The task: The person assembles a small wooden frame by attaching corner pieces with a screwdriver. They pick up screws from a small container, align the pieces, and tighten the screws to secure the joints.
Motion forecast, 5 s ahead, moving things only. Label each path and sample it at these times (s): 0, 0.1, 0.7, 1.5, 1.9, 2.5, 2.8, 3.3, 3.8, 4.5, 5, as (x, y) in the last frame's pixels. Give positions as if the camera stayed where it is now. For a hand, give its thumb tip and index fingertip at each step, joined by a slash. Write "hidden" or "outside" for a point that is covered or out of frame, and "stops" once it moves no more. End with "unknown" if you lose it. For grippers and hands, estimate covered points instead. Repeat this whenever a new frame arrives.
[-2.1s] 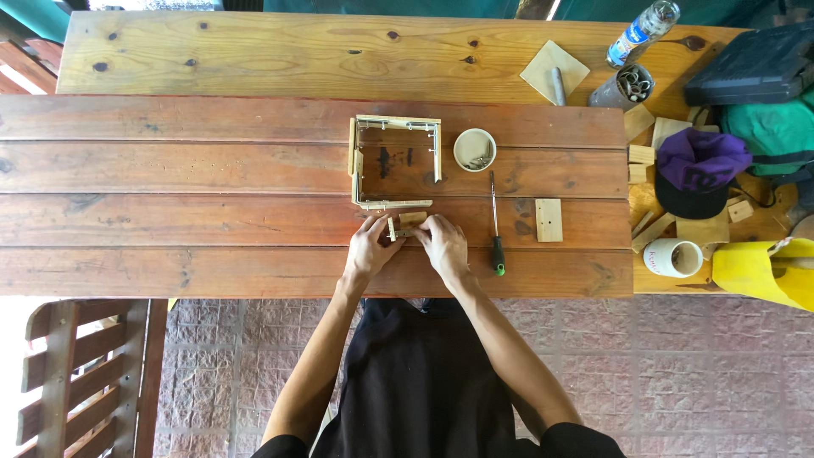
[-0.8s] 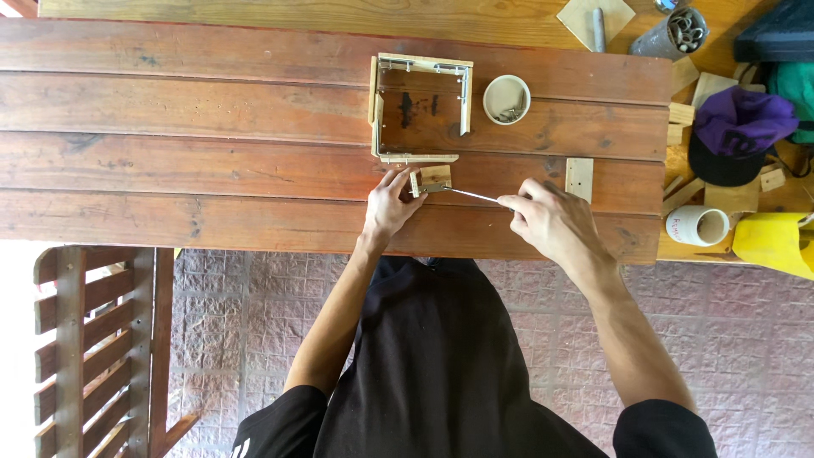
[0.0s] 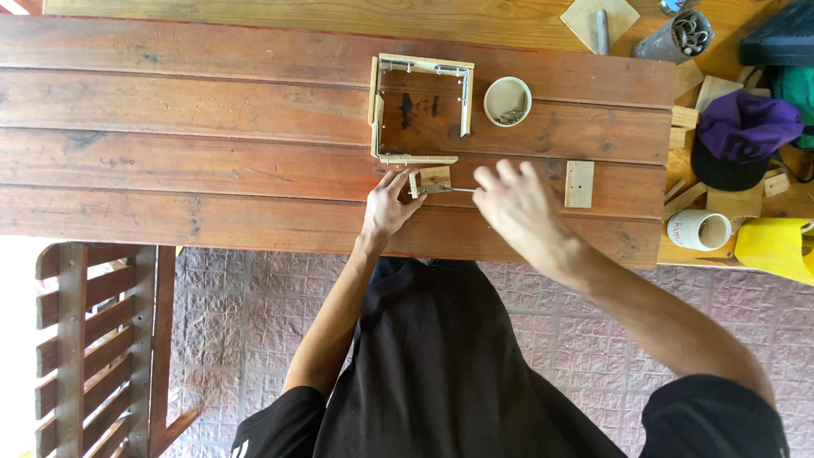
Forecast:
screwdriver with black and green handle: (472, 191) (465, 190) (456, 191) (456, 187) (477, 188) (486, 185) (476, 189) (458, 195) (471, 178) (475, 184) (452, 194)
left hand: (426, 198)/(419, 171) (425, 197)/(418, 171) (426, 197)/(419, 169) (423, 197)/(424, 173) (424, 198)/(425, 180) (432, 204)/(430, 176) (433, 203)/(429, 181) (432, 202)/(428, 182) (432, 201)/(421, 187) (433, 204)/(416, 191) (434, 205)/(420, 182)
right hand: (492, 207)/(491, 207) (484, 205)/(484, 206) (481, 201)/(476, 198) (470, 186)/(471, 181) (488, 195)/(490, 179) (499, 195)/(497, 176) (472, 196)/(477, 200) (458, 204)/(474, 189) (492, 142)/(476, 146) (475, 165)/(468, 162) (468, 194)/(469, 197)

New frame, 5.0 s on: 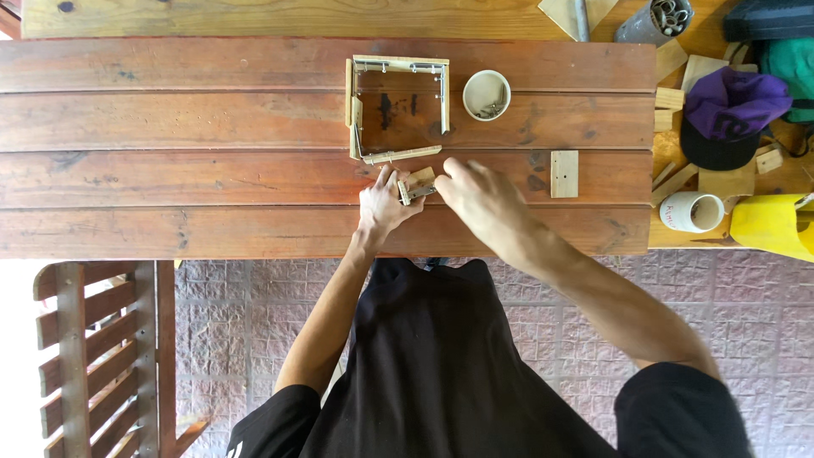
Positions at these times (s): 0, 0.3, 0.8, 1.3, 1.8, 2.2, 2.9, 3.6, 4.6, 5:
screwdriver with black and green handle: (434, 190) (441, 188) (441, 187) hidden hidden hidden (466, 191) (474, 202) (474, 200) (475, 211)
right hand: (449, 189)/(451, 192) (454, 194)/(458, 189) (462, 185)/(465, 187) (455, 183)/(457, 179) (452, 189)/(455, 196) (454, 189)/(455, 185) (473, 203)/(479, 187) (473, 205)/(478, 194) (501, 173)/(477, 211) (510, 231)/(488, 217)

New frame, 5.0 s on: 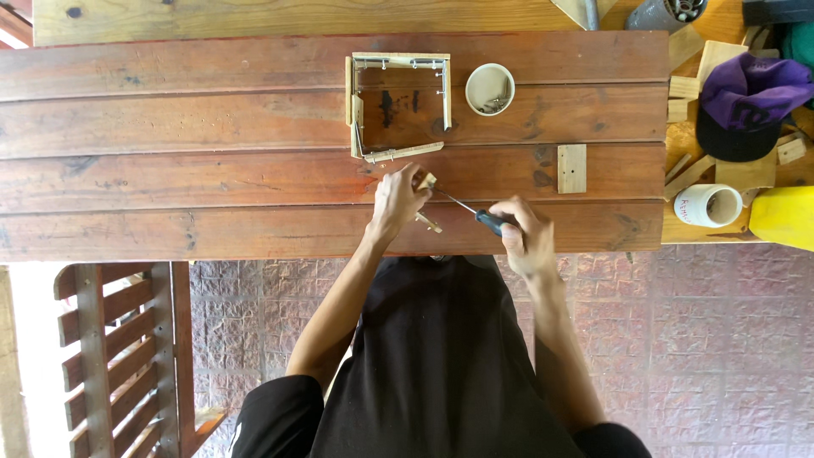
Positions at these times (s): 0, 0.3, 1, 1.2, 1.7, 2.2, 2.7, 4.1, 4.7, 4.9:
screwdriver with black and green handle: (476, 212) (475, 220) (474, 227) (474, 228) (472, 228) (472, 233) (466, 235) (466, 232) (467, 229) (463, 237)
small wooden corner piece with metal bracket: (426, 196) (418, 192) (414, 191) (415, 193) (415, 193) (415, 194) (413, 194) stops
right hand: (511, 232)/(490, 218) (487, 242)/(494, 226) (490, 248)/(488, 233) (487, 248)/(486, 233) (481, 247)/(484, 233) (484, 236)/(481, 254) (473, 241)/(476, 258) (474, 230)/(479, 248) (465, 238)/(468, 233) (472, 233)/(464, 238)

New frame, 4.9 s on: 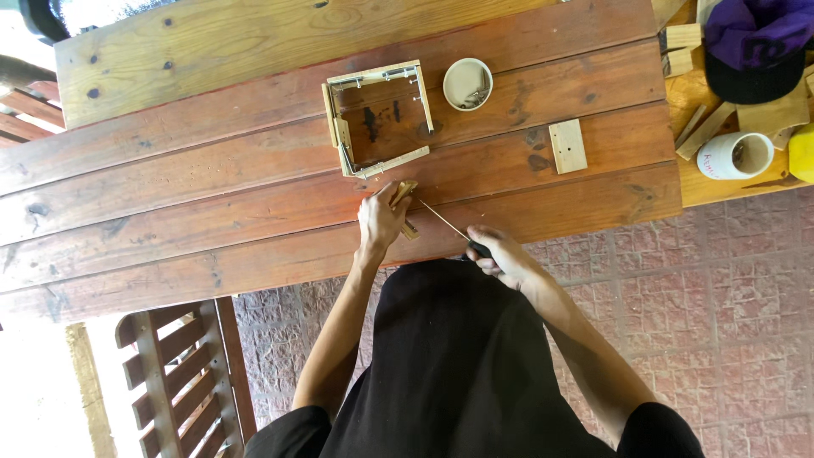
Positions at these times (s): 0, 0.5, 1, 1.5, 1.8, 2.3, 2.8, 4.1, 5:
screwdriver with black and green handle: (464, 237) (462, 240) (467, 240) (522, 170) (510, 178) (512, 185) stops
small wooden corner piece with metal bracket: (404, 204) (404, 202) (406, 205) (406, 207) (405, 205) (407, 203) (386, 216) (411, 194) (417, 196)
small metal screw: hidden hidden hidden hidden hidden hidden (467, 93) (418, 195) hidden
left hand: (407, 200)/(404, 188) (408, 198)/(403, 191) (409, 201)/(406, 191) (411, 200)/(402, 200) (411, 201)/(402, 201) (411, 199)/(403, 196) (387, 207)/(384, 191) (411, 186)/(406, 169) (414, 188)/(418, 173)
right hand: (472, 231)/(466, 238) (467, 235)/(461, 240) (473, 233)/(470, 241) (521, 193)/(527, 176) (508, 203)/(513, 189) (477, 112)/(480, 103) (475, 100)/(475, 101) (422, 200)/(423, 193) (425, 197)/(428, 199)

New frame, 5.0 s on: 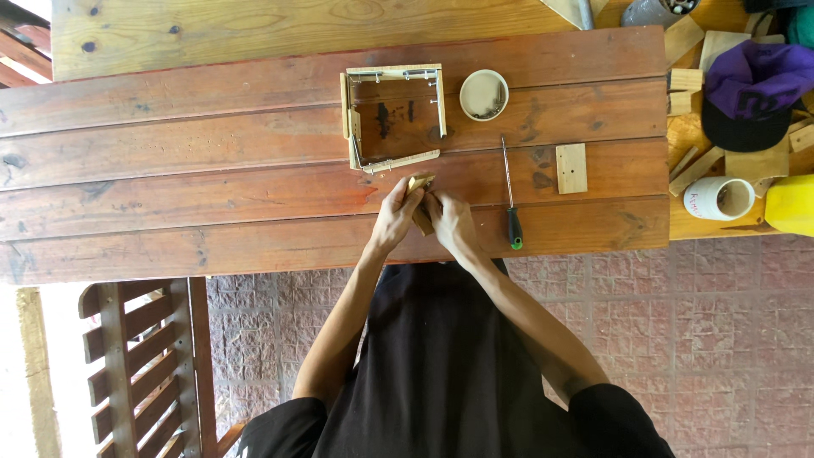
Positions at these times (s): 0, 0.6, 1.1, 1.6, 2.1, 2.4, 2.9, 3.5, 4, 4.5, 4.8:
screwdriver with black and green handle: (510, 198) (510, 198) (510, 198) (510, 198) (510, 198) (510, 198) (510, 198) (510, 198) (540, 213) (478, 235) (477, 237)
left hand: (420, 190)/(426, 176) (420, 192)/(426, 180) (417, 194)/(420, 184) (415, 193)/(419, 182) (418, 195)/(419, 191) (415, 200)/(412, 202) (417, 196)/(415, 197) (408, 197)/(409, 185) (405, 191)/(407, 188) (401, 181)/(400, 169) (403, 185)/(403, 171)
right hand: (429, 200)/(430, 203) (430, 204)/(433, 208) (424, 209)/(431, 210) (428, 214)/(433, 212) (427, 209)/(432, 213) (422, 217)/(431, 219) (428, 215)/(433, 217) (458, 212)/(469, 203) (532, 238)/(543, 228) (493, 250)/(491, 236) (491, 252)/(489, 238)

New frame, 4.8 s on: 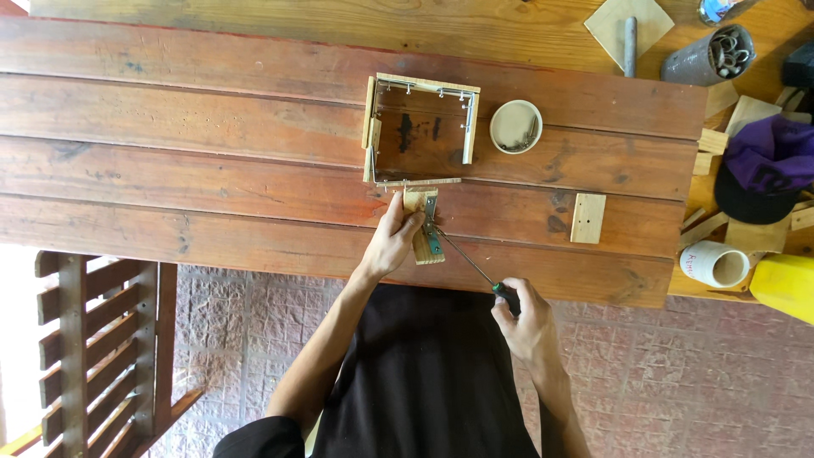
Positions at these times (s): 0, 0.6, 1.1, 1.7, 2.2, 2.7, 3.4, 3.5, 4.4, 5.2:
screwdriver with black and green handle: (485, 276) (478, 289) (465, 278) (482, 272) (478, 273) (479, 273) (491, 259) (489, 258) (481, 268) (483, 266)
small wooden corner piece with metal bracket: (425, 226) (429, 240) (428, 224) (430, 225) (430, 220) (430, 220) (436, 223) (435, 220) (432, 212) (432, 212)
left hand: (420, 214)/(422, 198) (430, 225)/(428, 225) (428, 217)/(421, 216) (433, 217)/(424, 216) (430, 210)/(426, 212) (432, 212)/(425, 214) (437, 214)/(429, 215) (437, 214)/(431, 209) (430, 209)/(421, 207) (430, 208)/(421, 206)
right hand: (499, 299)/(500, 284) (486, 314)/(492, 299) (473, 305)/(476, 291) (487, 290)/(490, 289) (478, 293)/(494, 288) (479, 298)/(493, 286) (494, 293)/(500, 281) (493, 294)/(500, 281) (486, 297)/(487, 280) (491, 298)/(491, 281)

